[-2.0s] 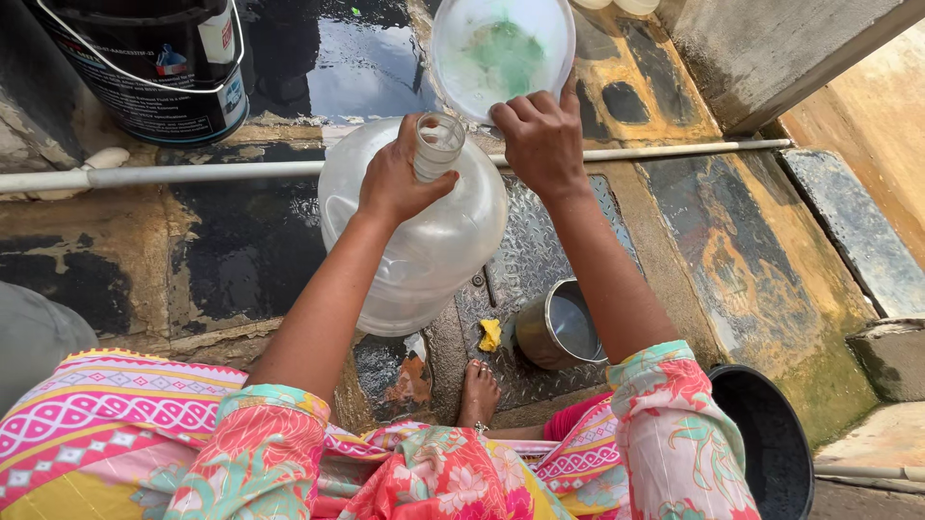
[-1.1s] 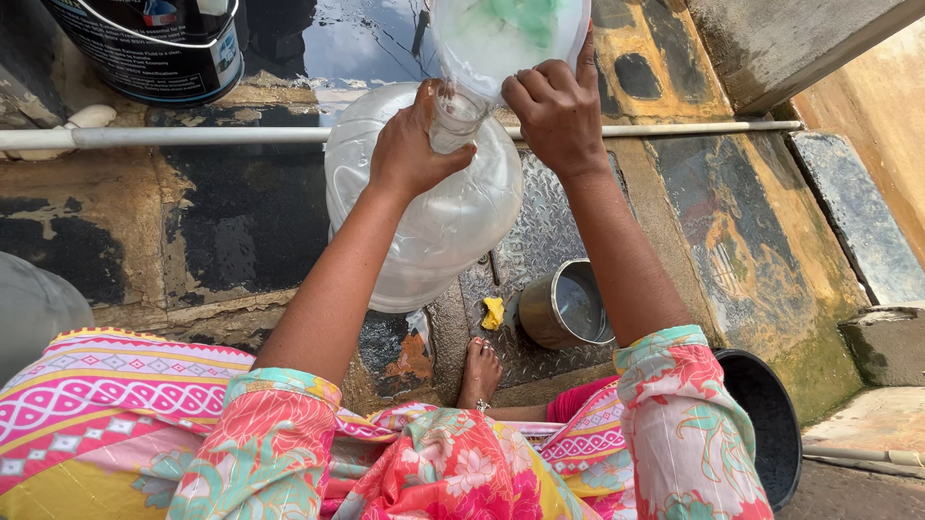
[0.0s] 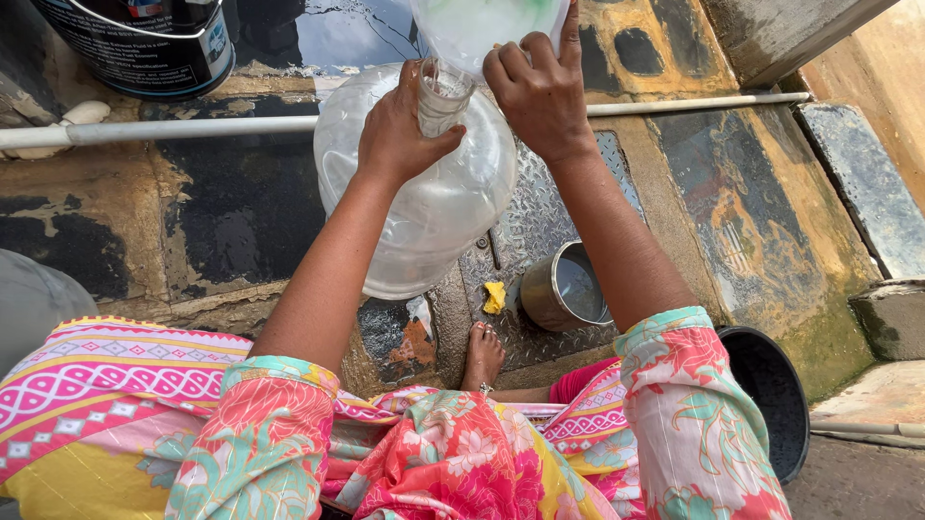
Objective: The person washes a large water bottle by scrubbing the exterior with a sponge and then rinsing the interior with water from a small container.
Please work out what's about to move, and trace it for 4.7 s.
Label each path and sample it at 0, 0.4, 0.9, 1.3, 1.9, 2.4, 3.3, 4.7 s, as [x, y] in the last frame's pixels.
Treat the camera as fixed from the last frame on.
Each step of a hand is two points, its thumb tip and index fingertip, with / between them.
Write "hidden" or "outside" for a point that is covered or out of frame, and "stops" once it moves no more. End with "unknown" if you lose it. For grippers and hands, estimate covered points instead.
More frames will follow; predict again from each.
large clear plastic water bottle: [413, 181] [415, 179] [418, 179] [417, 178] [413, 177] [444, 173] [493, 160] [407, 171]
white plastic mug: [488, 20] [497, 64] [695, 161] [754, 301] [758, 351] [768, 392] stops
left hand: [464, 130]/[430, 65] [463, 129]/[430, 70] [461, 124]/[436, 85] unknown
right hand: [511, 62]/[507, 58] [514, 70]/[507, 70] [702, 196]/[711, 188] [751, 332]/[764, 325] [752, 378]/[766, 374] [667, 228]/[660, 230] [520, 209]/[490, 209] [550, 197]/[540, 196]

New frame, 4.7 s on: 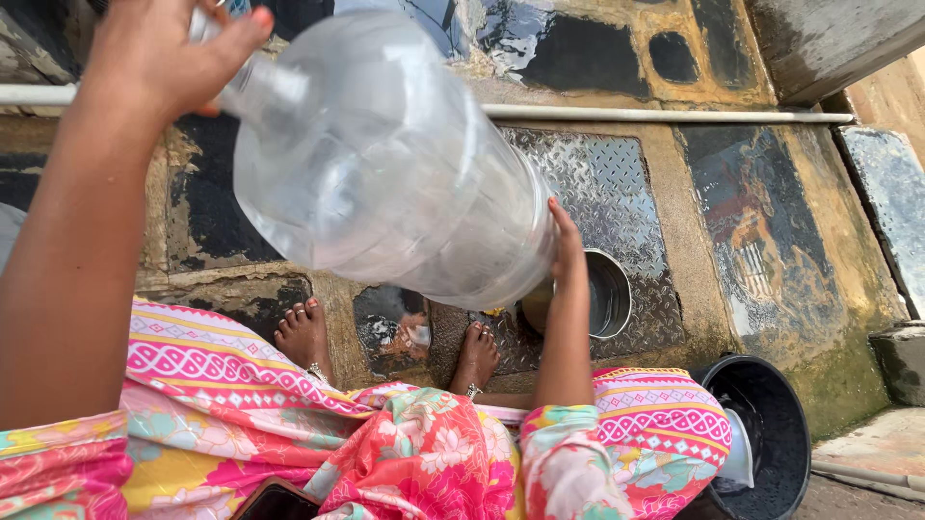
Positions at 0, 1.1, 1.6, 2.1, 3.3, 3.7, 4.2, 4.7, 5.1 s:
large clear plastic water bottle: [397, 166] [465, 161] [469, 136] [494, 115] [448, 154] [465, 118] [450, 180] [473, 117] [438, 190]
left hand: [251, 33]/[219, 26] [229, 71]/[234, 81] [207, 48]/[215, 66] [195, 39]/[214, 18] [200, 67]/[207, 86] [154, 30]/[179, 22] [233, 117]/[238, 135] [182, 43]/[229, 64] [221, 123]/[228, 149]
right hand: [552, 204]/[543, 201] [653, 186]/[643, 184] [698, 184]/[670, 163] [761, 217]/[740, 167] [627, 204]/[628, 174] [685, 205]/[677, 161] [610, 218]/[621, 198] [724, 201]/[698, 146] [598, 220]/[614, 195]

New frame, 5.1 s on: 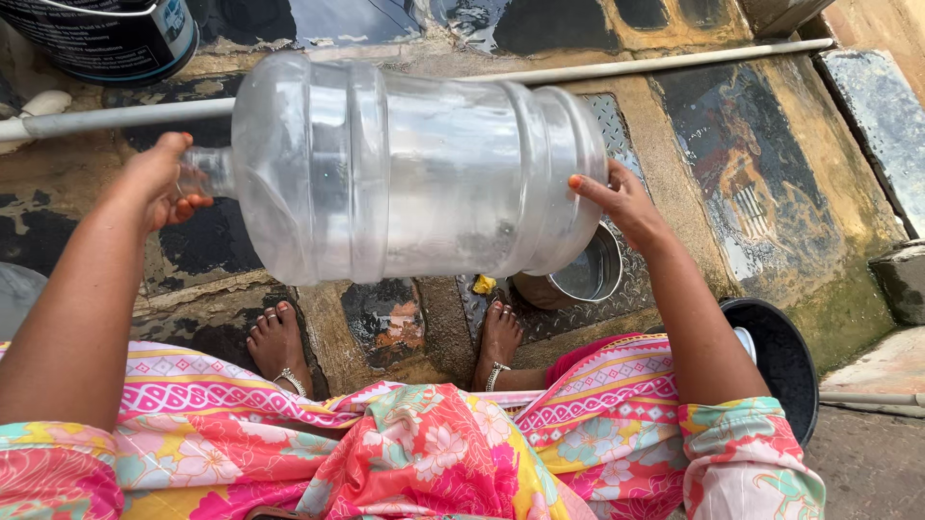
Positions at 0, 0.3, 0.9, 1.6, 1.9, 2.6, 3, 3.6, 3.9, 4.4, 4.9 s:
large clear plastic water bottle: [413, 173] [439, 95] [415, 161] [424, 178] [419, 99] [440, 177] [429, 147] [433, 107] [430, 109] [438, 119] [434, 145]
left hand: [182, 133]/[195, 158] [113, 60]/[145, 51] [168, 108]/[185, 142] [210, 135]/[219, 178] [152, 82]/[166, 78] [210, 130]/[225, 169] [145, 85]/[159, 122] [153, 76]/[159, 81] [143, 69]/[177, 99] [177, 103]/[182, 113] [182, 106]/[207, 153]
right hand: [577, 183]/[592, 156] [678, 151]/[686, 104] [580, 182]/[589, 161] [586, 181]/[597, 170] [657, 164]/[642, 131] [609, 187]/[622, 161] [619, 180]/[617, 142] [633, 175]/[631, 131] [623, 165]/[627, 124] [620, 180]/[629, 133] [611, 174]/[614, 144]

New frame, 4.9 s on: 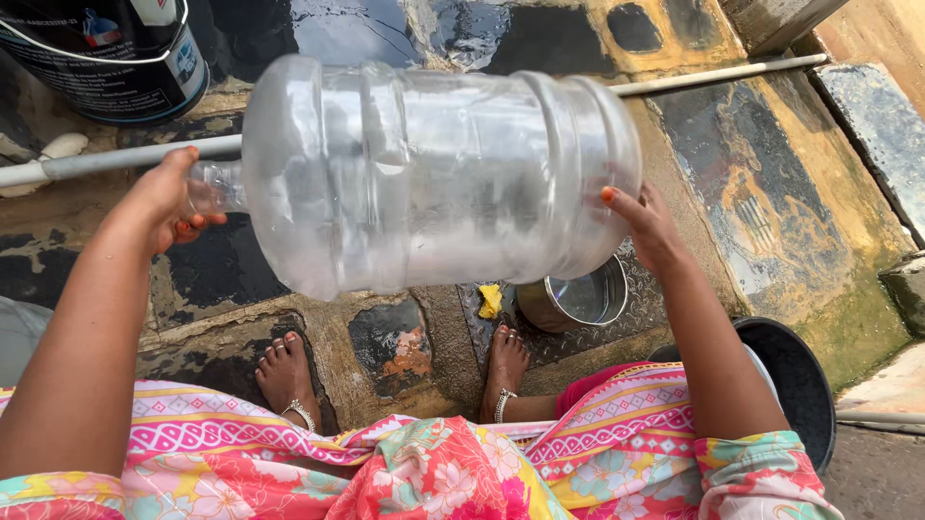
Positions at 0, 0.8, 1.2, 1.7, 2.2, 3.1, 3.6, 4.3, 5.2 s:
large clear plastic water bottle: [434, 176] [429, 177] [437, 115] [425, 203] [439, 124] [420, 163] [436, 140] [433, 156] [448, 140]
left hand: [191, 149]/[214, 192] [192, 140]/[214, 187] [112, 102]/[151, 101] [207, 168]/[217, 209] [123, 98]/[178, 123] [167, 130]/[193, 171] [125, 101]/[164, 120] [155, 123]/[184, 150] [146, 112]/[182, 126]
right hand: [608, 199]/[610, 168] [594, 199]/[592, 182] [681, 170]/[660, 120] [582, 201]/[582, 191] [629, 185]/[640, 129] [587, 190]/[597, 168] [621, 182]/[621, 144] [612, 187]/[615, 154] [646, 171]/[650, 135]

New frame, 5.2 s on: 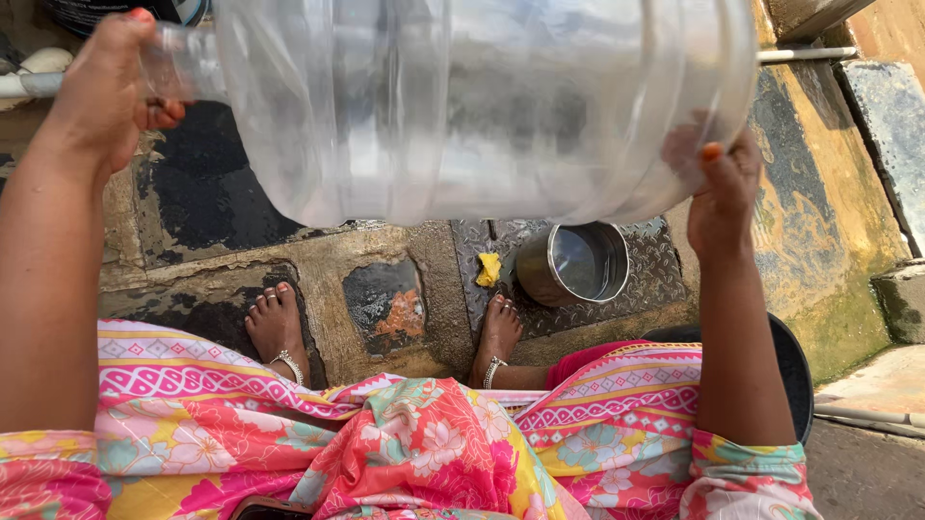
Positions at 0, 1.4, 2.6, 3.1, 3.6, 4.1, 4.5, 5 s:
large clear plastic water bottle: [480, 95] [459, 140] [476, 104] [459, 127] [458, 132] [456, 120] [458, 130] [463, 95]
left hand: [142, 22]/[182, 45] [197, 67]/[212, 109] [147, 31]/[194, 80] [172, 62]/[203, 111] [179, 68]/[208, 114] [162, 54]/[196, 91] [176, 57]/[207, 107] [157, 46]/[210, 107]
right hand: [689, 153]/[694, 115] [652, 151]/[638, 144] [674, 144]/[668, 113] [641, 161]/[639, 140] [641, 157]/[640, 136] [646, 158]/[644, 136] [647, 152]/[640, 136] [647, 167]/[661, 122]

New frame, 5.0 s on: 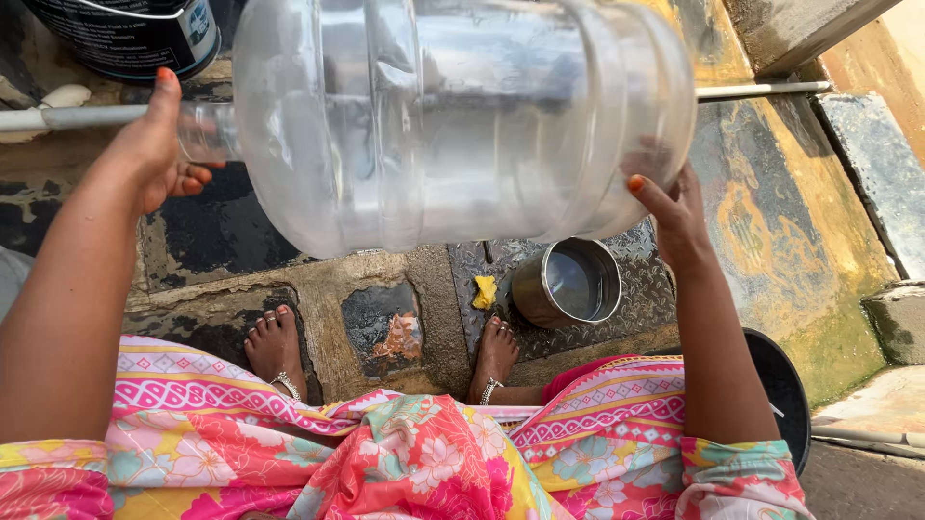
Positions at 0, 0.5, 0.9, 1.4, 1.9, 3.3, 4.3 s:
large clear plastic water bottle: [457, 118] [457, 102] [434, 140] [467, 99] [443, 181] [434, 170] [429, 164]
left hand: [168, 77]/[215, 133] [138, 46]/[160, 61] [172, 97]/[200, 146] [139, 39]/[171, 49] [209, 125]/[220, 181] [192, 100]/[201, 145] [172, 87]/[190, 139]
right hand: [635, 185]/[647, 142] [652, 188]/[651, 143] [615, 185]/[614, 157] [682, 174]/[674, 127] [608, 186]/[619, 168] [609, 179]/[622, 174] [609, 195]/[610, 180]

